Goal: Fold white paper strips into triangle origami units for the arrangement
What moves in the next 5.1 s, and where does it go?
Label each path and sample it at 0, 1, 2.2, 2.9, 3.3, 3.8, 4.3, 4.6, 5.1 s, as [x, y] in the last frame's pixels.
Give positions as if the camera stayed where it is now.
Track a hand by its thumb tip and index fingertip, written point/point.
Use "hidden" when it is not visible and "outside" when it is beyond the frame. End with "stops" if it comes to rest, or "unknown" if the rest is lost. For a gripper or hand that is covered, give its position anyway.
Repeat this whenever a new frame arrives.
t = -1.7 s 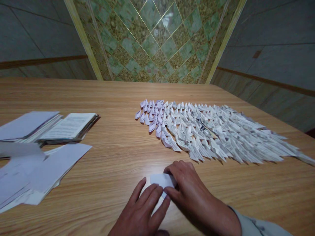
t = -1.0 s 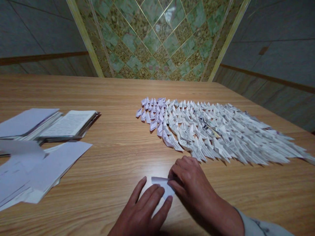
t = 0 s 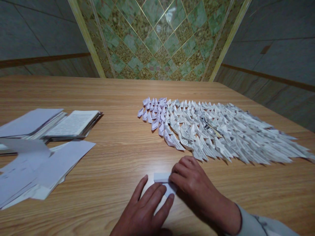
small folded white paper: [165, 182] [166, 185] [168, 182] [168, 183] [165, 181] [166, 186] [164, 175] [161, 177] [163, 175]
left hand: [171, 225]/[171, 199] [170, 227]/[172, 197] [161, 218]/[171, 198] [157, 207]/[167, 194] [160, 181]/[159, 177] [163, 183]/[166, 175] [161, 177]/[158, 186] [157, 185]/[155, 190] [156, 178]/[151, 185]
right hand: [166, 180]/[172, 184] [173, 184]/[175, 191] [180, 207]/[177, 182] [176, 198]/[175, 185] [168, 186]/[169, 174] [168, 181]/[171, 183] [166, 177]/[169, 183] [163, 183]/[169, 186] [170, 180]/[172, 183]

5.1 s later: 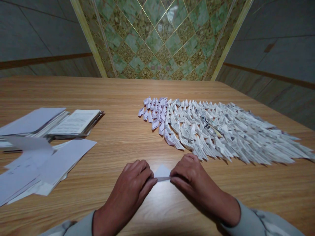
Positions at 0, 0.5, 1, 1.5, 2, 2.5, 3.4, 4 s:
small folded white paper: [162, 174] [162, 174] [162, 175] [162, 173] [162, 171] [163, 170] [164, 182] [164, 184]
left hand: [156, 177]/[151, 183] [154, 177]/[151, 183] [153, 177]/[149, 181] [160, 179]/[160, 180] [159, 176]/[159, 177] [162, 175]/[161, 174] [158, 180]/[159, 181] [160, 181]/[159, 186]
right hand: [169, 178]/[171, 182] [172, 173]/[176, 178] [172, 175]/[176, 177] [165, 177]/[167, 179] [165, 176]/[169, 179] [164, 171]/[169, 176] [173, 175]/[176, 181] [164, 181]/[168, 186]

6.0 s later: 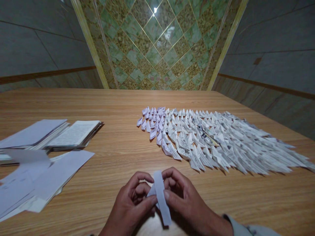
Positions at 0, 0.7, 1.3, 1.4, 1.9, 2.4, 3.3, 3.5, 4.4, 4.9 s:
small folded white paper: [159, 196] [158, 192] [157, 196] [156, 198] [155, 204] [157, 200] [162, 200] [162, 200] [161, 204] [164, 198]
left hand: [161, 193]/[153, 186] [162, 195]/[158, 185] [158, 196]/[155, 191] [156, 193]/[153, 196] [151, 199]/[154, 211] [148, 189]/[152, 182] [153, 189]/[157, 195] [153, 191]/[156, 195] [157, 187]/[156, 199] [161, 193]/[155, 197]
right hand: [158, 194]/[159, 185] [161, 195]/[154, 180] [168, 198]/[158, 194] [166, 199]/[159, 198] [162, 189]/[159, 186] [162, 186]/[166, 192] [162, 185]/[166, 193] [163, 185]/[167, 193] [161, 189]/[165, 199] [164, 179]/[170, 191]

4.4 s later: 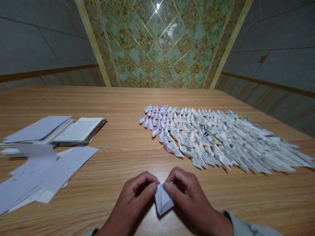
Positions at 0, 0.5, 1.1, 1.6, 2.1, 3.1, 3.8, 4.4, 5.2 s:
small folded white paper: [163, 199] [166, 193] [162, 185] [165, 194] [168, 204] [164, 191] [163, 183] [159, 178] [165, 188]
left hand: [159, 182]/[158, 194] [163, 188]/[157, 192] [162, 186]/[155, 186] [162, 199]/[161, 195] [155, 201]/[162, 202] [157, 188]/[158, 195] [161, 188]/[156, 184] [160, 182]/[154, 178] [167, 194]/[160, 197]
right hand: [164, 184]/[167, 194] [166, 175]/[172, 187] [159, 191]/[161, 184] [164, 191]/[168, 195] [170, 185]/[171, 189] [173, 175]/[163, 195] [160, 189]/[167, 198] [166, 176]/[171, 189] [168, 174]/[173, 186]

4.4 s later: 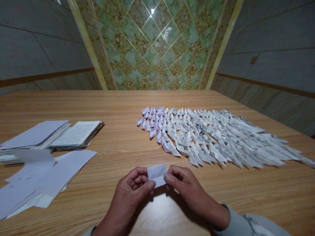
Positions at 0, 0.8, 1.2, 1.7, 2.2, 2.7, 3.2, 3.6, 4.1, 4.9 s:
small folded white paper: [157, 176] [163, 186] [162, 189] [158, 181] [165, 197] [163, 189] stops
left hand: [158, 180]/[152, 178] [165, 192]/[159, 195] [161, 182]/[154, 191] [155, 177]/[153, 179] [164, 209]/[160, 202] [159, 189]/[158, 193] [162, 193]/[158, 191] [160, 188]/[158, 191] [158, 184]/[158, 188] [157, 181]/[154, 183]
right hand: [164, 174]/[169, 187] [165, 172]/[171, 184] [167, 167]/[165, 175] [163, 183]/[164, 188] [165, 190]/[171, 195] [166, 202]/[170, 195] [164, 188]/[171, 193] [166, 185]/[168, 192] [169, 183]/[172, 189] [169, 181]/[172, 182]

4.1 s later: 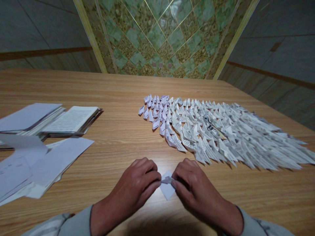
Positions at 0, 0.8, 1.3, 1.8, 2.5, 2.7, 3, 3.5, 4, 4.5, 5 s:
small folded white paper: [167, 184] [166, 183] [166, 183] [164, 182] [161, 185] stops
left hand: [160, 180]/[160, 184] [159, 175]/[156, 178] [159, 176]/[161, 174] [164, 177]/[166, 173] [161, 178]/[163, 184] [159, 177]/[162, 184] [158, 174]/[160, 181] [159, 175]/[160, 181] [157, 175]/[160, 181] [159, 175]/[160, 182] [159, 177]/[161, 184]
right hand: [173, 179]/[175, 186] [172, 176]/[175, 178] [170, 175]/[171, 177] [171, 177]/[170, 181] [165, 177]/[166, 179] [165, 176]/[168, 182] [169, 172]/[169, 173] [167, 179]/[171, 181] [171, 173]/[168, 171] [168, 176]/[172, 189] [167, 177]/[170, 185]

